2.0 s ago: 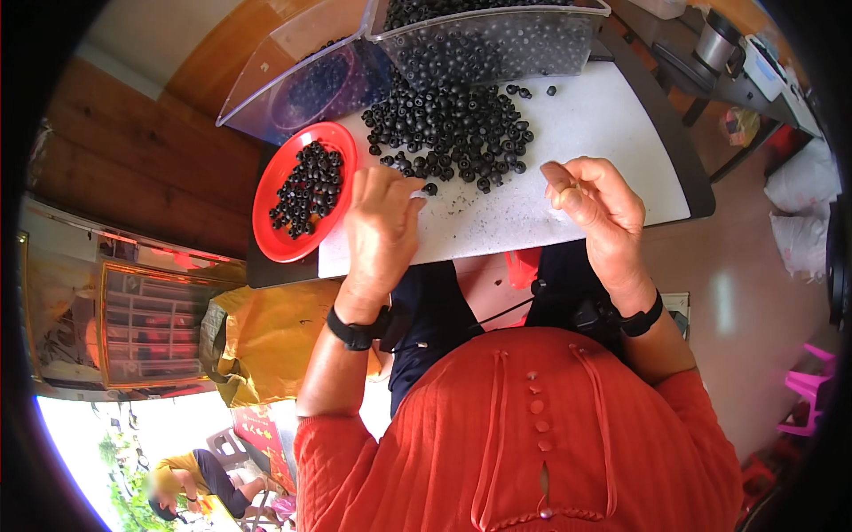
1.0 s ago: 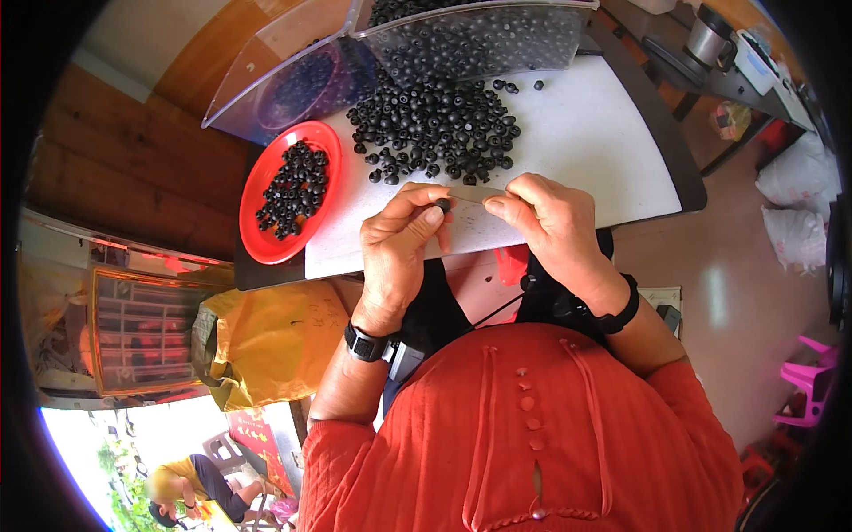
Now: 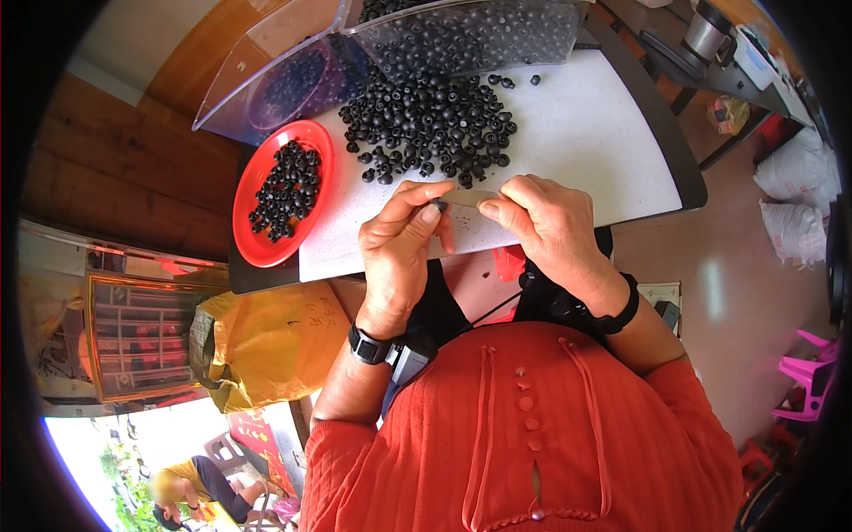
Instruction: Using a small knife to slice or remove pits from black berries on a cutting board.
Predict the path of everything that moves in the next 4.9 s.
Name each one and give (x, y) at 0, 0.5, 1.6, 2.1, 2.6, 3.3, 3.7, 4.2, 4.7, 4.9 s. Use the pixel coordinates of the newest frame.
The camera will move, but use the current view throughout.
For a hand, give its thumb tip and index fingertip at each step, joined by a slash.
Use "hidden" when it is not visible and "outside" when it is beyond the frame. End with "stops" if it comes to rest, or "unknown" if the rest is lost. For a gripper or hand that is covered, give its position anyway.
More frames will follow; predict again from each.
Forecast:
black berry: (439, 205) (441, 209) (441, 208) (325, 186) (326, 191) hidden hidden hidden hidden hidden
left hand: (435, 208)/(446, 183) (435, 211)/(450, 189) (435, 210)/(450, 192) (321, 190)/(325, 168) (314, 191)/(322, 169) (261, 169)/(255, 155) (426, 194)/(407, 152) (389, 236)/(383, 203) (393, 228)/(394, 212) (395, 228)/(395, 212)

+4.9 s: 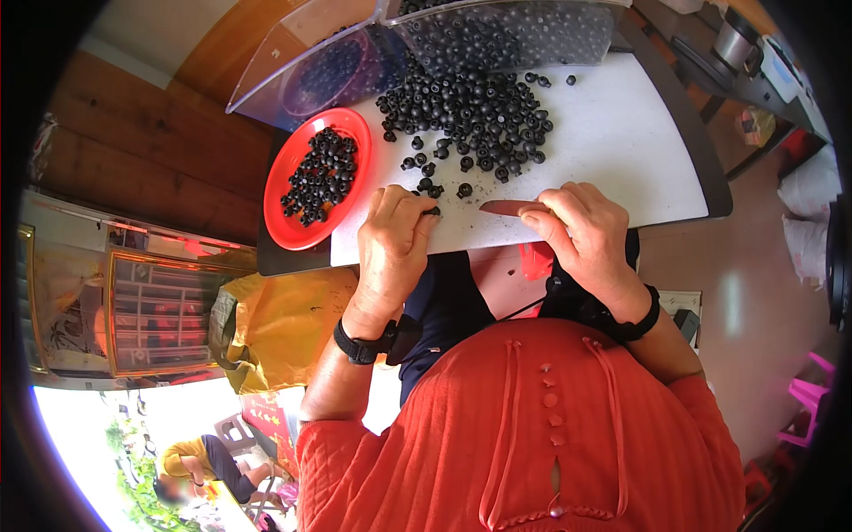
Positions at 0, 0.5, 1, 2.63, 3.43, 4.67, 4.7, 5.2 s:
black berry: (433, 210) (439, 213) (438, 207) (477, 211) hidden hidden hidden hidden
black berry: hidden hidden hidden hidden (412, 193) (477, 205) stops
left hand: (428, 218)/(429, 203) (439, 224)/(437, 212) (441, 218)/(446, 199) (478, 210)/(492, 190) (419, 197)/(408, 189) (471, 208)/(481, 189) (471, 208)/(482, 188) (474, 208)/(486, 183)
right hand: (525, 213)/(544, 207) (526, 212)/(543, 206) (527, 210)/(547, 212) (517, 212)/(556, 224) (541, 206)/(555, 214) (527, 203)/(548, 214) (527, 202)/(548, 213) (524, 202)/(554, 217)

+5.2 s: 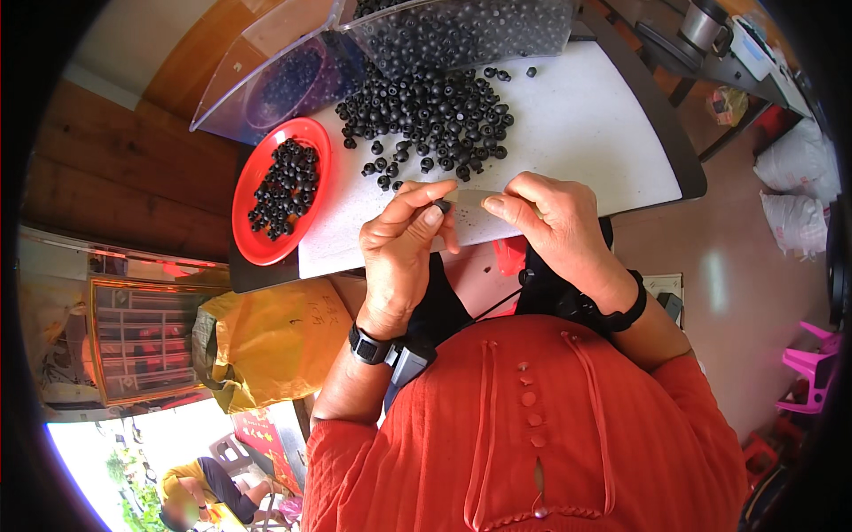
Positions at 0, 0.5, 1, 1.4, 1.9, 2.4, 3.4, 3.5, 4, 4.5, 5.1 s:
black berry: (442, 205) (442, 208) (258, 179) hidden hidden hidden hidden hidden hidden hidden hidden
black berry: (425, 192) (425, 192) (425, 192) (427, 193) (433, 197) (440, 205) (440, 204) (438, 205) hidden hidden hidden
left hand: (438, 209)/(449, 183) (439, 211)/(449, 190) (264, 186)/(263, 168) (421, 201)/(421, 185) (428, 204)/(435, 187) (431, 207)/(440, 188) (439, 206)/(449, 186) (437, 206)/(448, 187) (299, 184)/(293, 165) (408, 203)/(405, 199) (403, 195)/(403, 181)

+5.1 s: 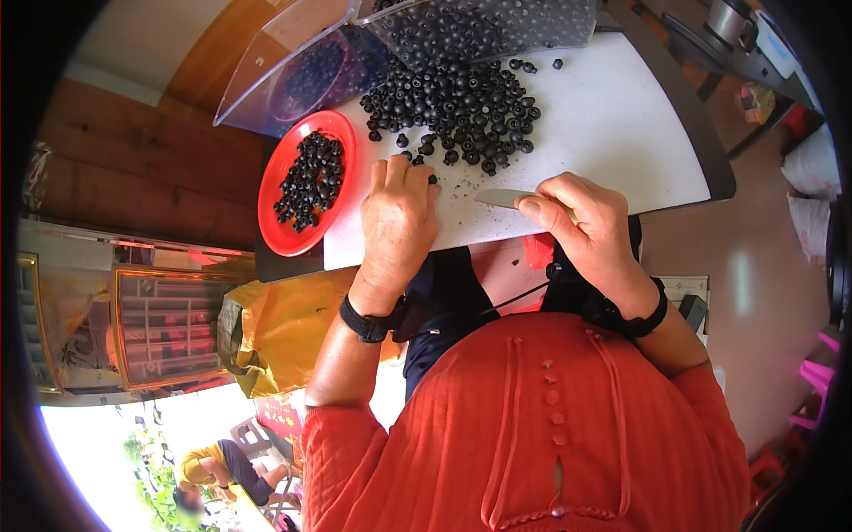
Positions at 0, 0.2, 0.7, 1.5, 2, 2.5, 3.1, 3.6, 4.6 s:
black berry: (431, 180) (440, 181) (465, 189) (469, 192) (464, 192) (470, 193) hidden hidden hidden
black berry: hidden hidden (406, 173) (406, 173) (406, 173) (406, 173) (406, 173) (404, 172) (449, 194)
left hand: (428, 188)/(428, 175) (442, 191)/(445, 175) (456, 191)/(469, 170) (466, 196)/(479, 169) (464, 197)/(477, 172) (468, 196)/(480, 171) (306, 174)/(303, 152) (416, 180)/(406, 170) (449, 202)/(456, 182)

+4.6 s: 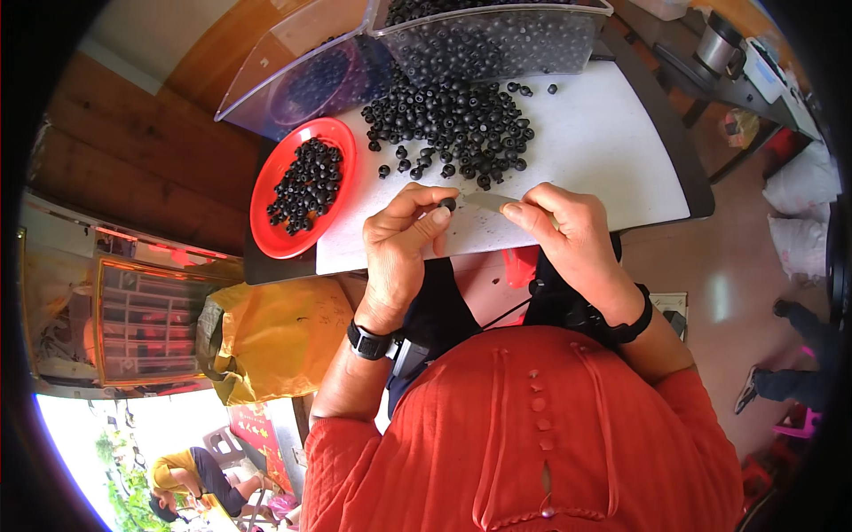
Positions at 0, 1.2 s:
left hand: (444, 213)/(450, 195) (458, 201)/(471, 180)

